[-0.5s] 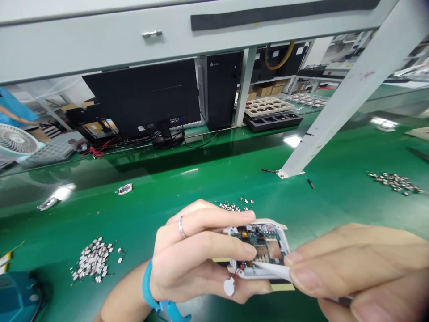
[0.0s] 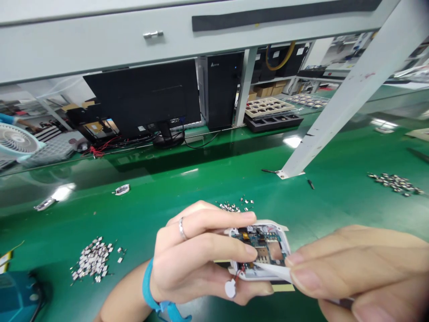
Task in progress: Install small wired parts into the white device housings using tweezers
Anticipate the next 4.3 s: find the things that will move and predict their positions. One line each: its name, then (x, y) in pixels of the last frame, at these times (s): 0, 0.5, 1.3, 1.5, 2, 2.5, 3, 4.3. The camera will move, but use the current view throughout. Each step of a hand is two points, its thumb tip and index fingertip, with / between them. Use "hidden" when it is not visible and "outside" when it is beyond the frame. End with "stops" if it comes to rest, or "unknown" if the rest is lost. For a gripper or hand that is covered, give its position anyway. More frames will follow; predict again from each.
white device housing with circuit board: (260, 252) (246, 232) (216, 258) (217, 261) (214, 259) (214, 259) (212, 264) (191, 251)
metal tweezers: hidden hidden (267, 169) (263, 167) (232, 229) (224, 239) (223, 254) (193, 256)
yellow backing sheet with black adhesive strips: (278, 287) (278, 287) (278, 287) (278, 287) (278, 287) (278, 287) (203, 275) (203, 304)
black plastic pry stick: hidden hidden hidden hidden (239, 255) (233, 254) (236, 280) (205, 282)
left hand: (269, 282)/(248, 255) (245, 251)/(240, 241) (214, 269)/(216, 266) (211, 258)/(215, 253) (211, 226)/(213, 226) (192, 242)/(195, 238) (198, 273)/(212, 267) outside/(197, 309)

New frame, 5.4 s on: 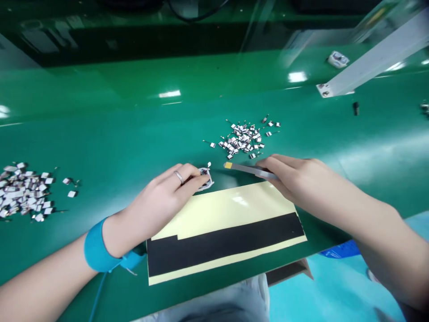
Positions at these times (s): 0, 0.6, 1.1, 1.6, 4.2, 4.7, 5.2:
metal tweezers: (255, 171) (246, 183) stops
black plastic pry stick: hidden (283, 156) hidden hidden hidden (237, 177) (238, 177)
left hand: (196, 187)/(209, 179) (195, 187)/(202, 182) (194, 188)/(200, 186) (195, 185)/(200, 183) (199, 183)/(201, 183) (200, 183)/(203, 182) (202, 186)/(197, 182)
right hand: (265, 174)/(258, 173) (274, 172)/(265, 151) (242, 171)/(244, 171) (203, 188)/(206, 168) unknown

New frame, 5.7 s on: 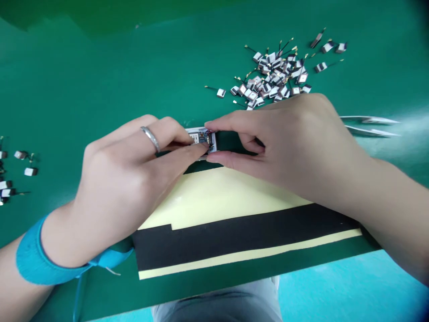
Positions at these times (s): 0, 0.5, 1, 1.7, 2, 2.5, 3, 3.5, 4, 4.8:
black plastic pry stick: (259, 143) (259, 143) (260, 143) hidden hidden hidden (248, 107) (228, 133) (215, 148) (212, 135)
left hand: (202, 157)/(195, 156) (197, 147)/(196, 156) (201, 154)/(194, 153) (201, 153)/(203, 152) (196, 156)/(204, 154) (192, 156)/(204, 152) (184, 155)/(199, 152) (184, 158)/(195, 153) (186, 158)/(195, 153) (187, 162)/(195, 153)
right hand: (213, 153)/(220, 137) (214, 153)/(218, 137) (212, 152)/(217, 138) (211, 153)/(215, 137) (211, 152)/(214, 137) (217, 152)/(217, 133) (244, 106)/(237, 110) (230, 131)/(221, 126) (210, 155)/(204, 153) (207, 140)/(207, 144)

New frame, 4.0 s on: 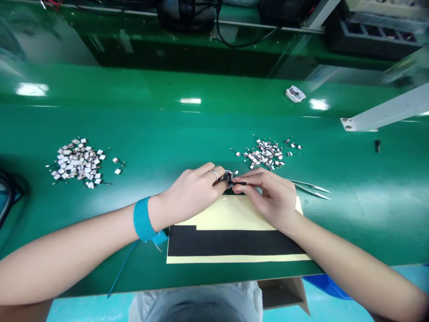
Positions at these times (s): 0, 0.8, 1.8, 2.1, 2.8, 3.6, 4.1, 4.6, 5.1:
white device housing with circuit board: (227, 179) (227, 179) (220, 170) (223, 178) (222, 171) (224, 174) (231, 178) (192, 100) (164, 103)
white device housing with circuit board: (295, 94) (295, 94) (295, 94) (295, 94) (295, 94) (295, 94) (295, 94) (261, 88) (259, 121)
left hand: (220, 184)/(223, 183) (220, 186)/(224, 182) (214, 182)/(226, 148) (215, 190)/(231, 151) (219, 181)/(227, 143) (227, 189)/(225, 148) (231, 192)/(232, 154) (196, 112)/(197, 92) (237, 157)/(230, 158)
right hand: (236, 186)/(236, 185) (236, 179)/(237, 181) (231, 169)/(225, 172) (229, 173)/(228, 177) (230, 167)/(227, 167) (229, 168)/(227, 169) (231, 171)/(228, 170) (255, 95)/(264, 87) (252, 131)/(255, 123)

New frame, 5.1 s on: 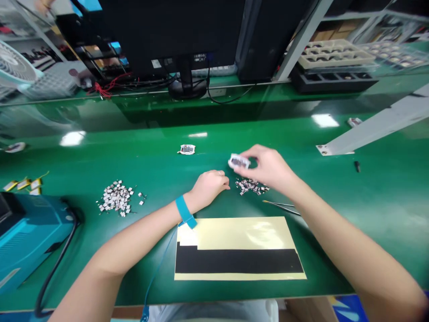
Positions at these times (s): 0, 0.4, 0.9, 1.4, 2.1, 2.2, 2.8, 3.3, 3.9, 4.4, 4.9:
white device housing with circuit board: (239, 162) (222, 206) (222, 207) (218, 208) (214, 209) (214, 208) (218, 206) (222, 207) (220, 210) stops
yellow backing sheet with black adhesive strips: (237, 247) (237, 247) (237, 247) (235, 257) stops
black plastic pry stick: hidden hidden hidden hidden (225, 209) (226, 209) (230, 206) (234, 204) stops
left hand: (230, 187)/(225, 187) (223, 180)/(223, 180) (219, 203)/(220, 202) (217, 239)/(218, 239) (203, 223)/(209, 223) (205, 222)/(210, 222) (212, 210)/(216, 211) (213, 208)/(218, 209) stops
right hand: (235, 169)/(238, 162) (220, 218)/(222, 199) (224, 204)/(229, 208) (224, 214)/(217, 201) (219, 205)/(221, 208) (225, 204)/(227, 206) (220, 215)/(218, 200) stops

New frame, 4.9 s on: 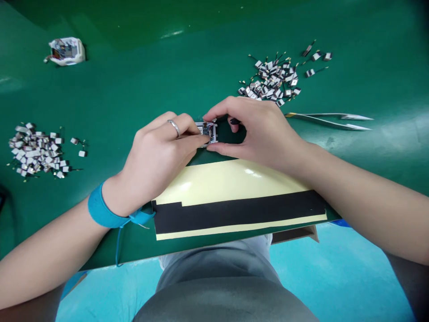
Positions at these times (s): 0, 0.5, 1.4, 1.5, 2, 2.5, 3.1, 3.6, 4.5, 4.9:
white device housing with circuit board: (206, 134) (206, 135) (205, 135) (205, 135) (206, 135) (205, 135) (204, 135) (205, 134) (208, 141) (210, 144)
black plastic pry stick: (235, 122) (241, 112) (254, 104) (253, 104) (248, 107) (225, 129) (219, 133) (218, 133) hidden hidden
left hand: (202, 140)/(206, 143) (205, 140)/(206, 142) (205, 140)/(207, 141) (205, 140)/(207, 140) (202, 138)/(206, 140) (200, 137)/(205, 140) (198, 138)/(202, 148) (198, 141)/(202, 149) (200, 149)/(221, 94) (211, 155)/(219, 99)
right hand: (210, 147)/(208, 125) (224, 120)/(213, 111) (240, 108)/(224, 93) (238, 109)/(222, 94) (240, 118)/(235, 100) (219, 135)/(215, 131) (212, 136)/(210, 140) (212, 134)/(206, 141) (213, 148)/(219, 142) (224, 139)/(221, 142)

